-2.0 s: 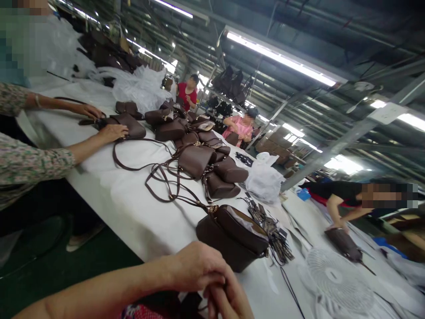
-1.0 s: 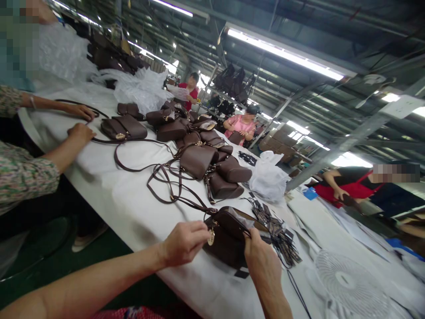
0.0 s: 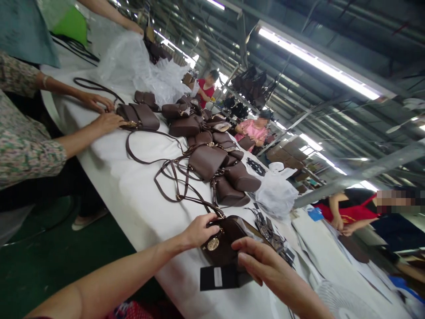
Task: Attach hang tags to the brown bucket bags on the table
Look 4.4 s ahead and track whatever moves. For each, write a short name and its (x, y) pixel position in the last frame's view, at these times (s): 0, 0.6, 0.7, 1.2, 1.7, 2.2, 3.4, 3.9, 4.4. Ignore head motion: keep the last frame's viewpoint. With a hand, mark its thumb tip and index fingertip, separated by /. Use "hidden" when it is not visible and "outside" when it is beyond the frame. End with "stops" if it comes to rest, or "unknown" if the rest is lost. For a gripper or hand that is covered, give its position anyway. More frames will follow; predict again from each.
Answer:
brown bucket bag with gold charm: (228, 243) (233, 253) (233, 254) (233, 255) (235, 257) stops
black hang tag: (220, 277) (230, 244) (230, 244) (230, 246) (233, 245) (232, 243) (234, 246) stops
left hand: (219, 231)/(224, 223) (223, 215)/(222, 218) (223, 215)/(222, 218) (224, 217)/(225, 218) (218, 219)/(221, 222) (222, 211)/(223, 212) (226, 210)/(222, 211) stops
right hand: (239, 255)/(232, 251) (233, 219)/(229, 220) (233, 218)/(230, 220) (229, 217)/(227, 218) (232, 220)/(229, 215) (226, 212)/(223, 219) (229, 212)/(225, 218) stops

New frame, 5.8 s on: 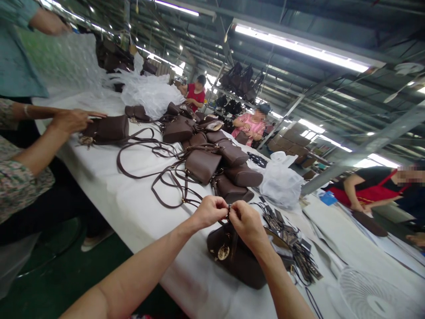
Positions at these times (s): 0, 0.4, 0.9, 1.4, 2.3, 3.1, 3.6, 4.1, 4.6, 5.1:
black hang tag: (234, 245) (234, 244) (235, 244) (234, 243) (228, 206) (230, 209) (215, 208) (213, 215) (176, 237) (192, 255)
left hand: (226, 213)/(228, 213) (224, 211)/(225, 211) (227, 212)/(226, 212) (225, 212)/(225, 211) (219, 213)/(219, 210) (215, 200)/(217, 201) (215, 203)/(214, 207) (218, 209)/(217, 212) (170, 239)/(172, 239) (217, 179)/(223, 182)
right hand: (233, 210)/(232, 215) (232, 208)/(231, 211) (231, 208)/(230, 212) (231, 208)/(230, 212) (231, 215)/(231, 215) (228, 198)/(228, 202) (219, 207)/(215, 207) (214, 218)/(214, 218) (248, 233)/(243, 228) (247, 236)/(241, 231)

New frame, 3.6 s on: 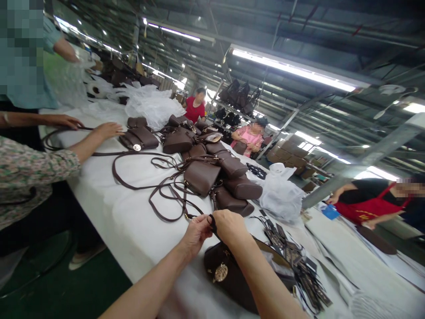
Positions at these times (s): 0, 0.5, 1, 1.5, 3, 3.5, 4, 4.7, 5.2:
brown bucket bag with gold charm: (240, 276) (240, 276) (244, 276) (243, 282) (237, 268) (231, 239) (227, 216) (225, 252) (225, 256)
black hang tag: (212, 223) (211, 230) (171, 255) (187, 277) (190, 264) hidden hidden (179, 249) (179, 248)
left hand: (213, 218)/(212, 222) (216, 224)/(215, 227) (165, 258)/(167, 257) (215, 192)/(221, 195) (241, 166)/(238, 170) (245, 170)/(240, 178) (237, 170)/(248, 176) (226, 164)/(223, 172) (251, 194)/(246, 199)
right hand: (217, 222)/(213, 222) (212, 234)/(212, 234) (247, 251)/(242, 245) (246, 255)/(240, 249) unknown

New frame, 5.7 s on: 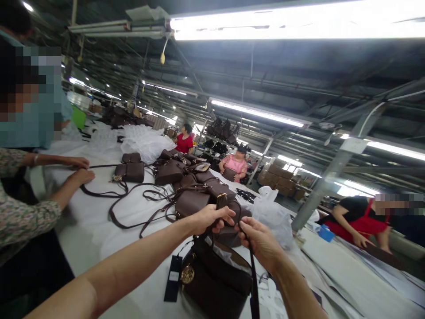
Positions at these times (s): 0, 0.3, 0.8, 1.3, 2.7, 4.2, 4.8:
black hang tag: (173, 278) (174, 283) (175, 278) (176, 277) (183, 272) (174, 277) (172, 277)
left hand: (232, 207)/(233, 217) (243, 220)/(237, 223) (227, 202)/(222, 209) (252, 237)/(239, 240) (238, 232)/(228, 232) (232, 229)/(227, 228) (233, 230)/(230, 229)
right hand: (238, 224)/(241, 224) (225, 219)/(231, 222) (242, 238)/(244, 252) (234, 237)/(238, 247) (294, 318)/outside (262, 294)/(262, 270) (244, 258)/(247, 266)

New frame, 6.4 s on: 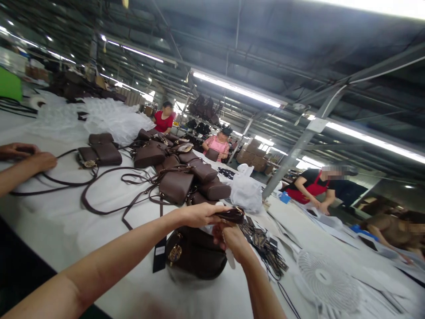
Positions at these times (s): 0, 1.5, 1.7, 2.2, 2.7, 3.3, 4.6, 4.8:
brown bucket bag with gold charm: (196, 253) (197, 253) (198, 253) (202, 252) (204, 250) (201, 254) (203, 256) (206, 251)
black hang tag: (159, 254) (160, 261) (161, 263) (162, 264) (164, 235) stops
white paper strip: (229, 253) (215, 230) (215, 222) (218, 221) (210, 233) (217, 216) (220, 212) (220, 219)
left hand: (220, 221)/(230, 217) (216, 201)/(216, 211) (217, 203)/(218, 210) (218, 208)/(219, 215) (217, 206)/(222, 208) (219, 207)/(219, 209) (215, 213)/(218, 215) (215, 212)/(218, 213)
right hand: (215, 217)/(214, 227) (212, 204)/(210, 211) (217, 222)/(219, 224) (223, 216)/(218, 215) (228, 213)/(227, 218) (216, 220)/(212, 223) (218, 211)/(218, 220) (228, 204)/(225, 212)

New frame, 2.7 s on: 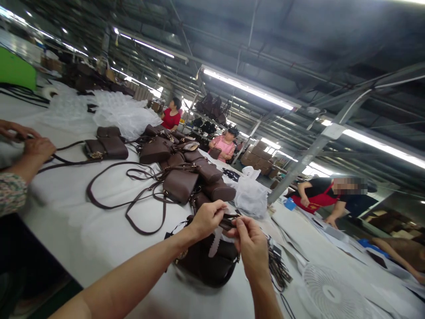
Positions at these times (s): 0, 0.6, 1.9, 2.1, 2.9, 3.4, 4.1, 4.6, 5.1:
brown bucket bag with gold charm: (209, 258) (205, 262) (207, 263) (211, 259) (208, 261) (210, 249) (208, 253) (209, 251) (215, 251)
black hang tag: (167, 237) (170, 239) (170, 239) (170, 239) (166, 261) (169, 253) (168, 254) (170, 248) hidden
white paper strip: (216, 240) (224, 223) (228, 218) (227, 226) (232, 210) (225, 198) (228, 199) (233, 206) (232, 212)
left hand: (225, 211)/(229, 214) (226, 213)/(227, 215) (222, 218)/(225, 221) (221, 217)/(225, 219) (228, 235)/(239, 231) (229, 216)/(236, 207) (230, 212)/(235, 196) (230, 229)/(238, 222) (207, 223)/(212, 226)
right hand: (237, 221)/(234, 225) (224, 227)/(218, 229) (226, 217)/(224, 226) (236, 211)/(232, 218) (237, 191)/(234, 193) (199, 272)/(203, 244) (246, 263)/(241, 259) (229, 222)/(229, 211) (229, 217)/(229, 217)

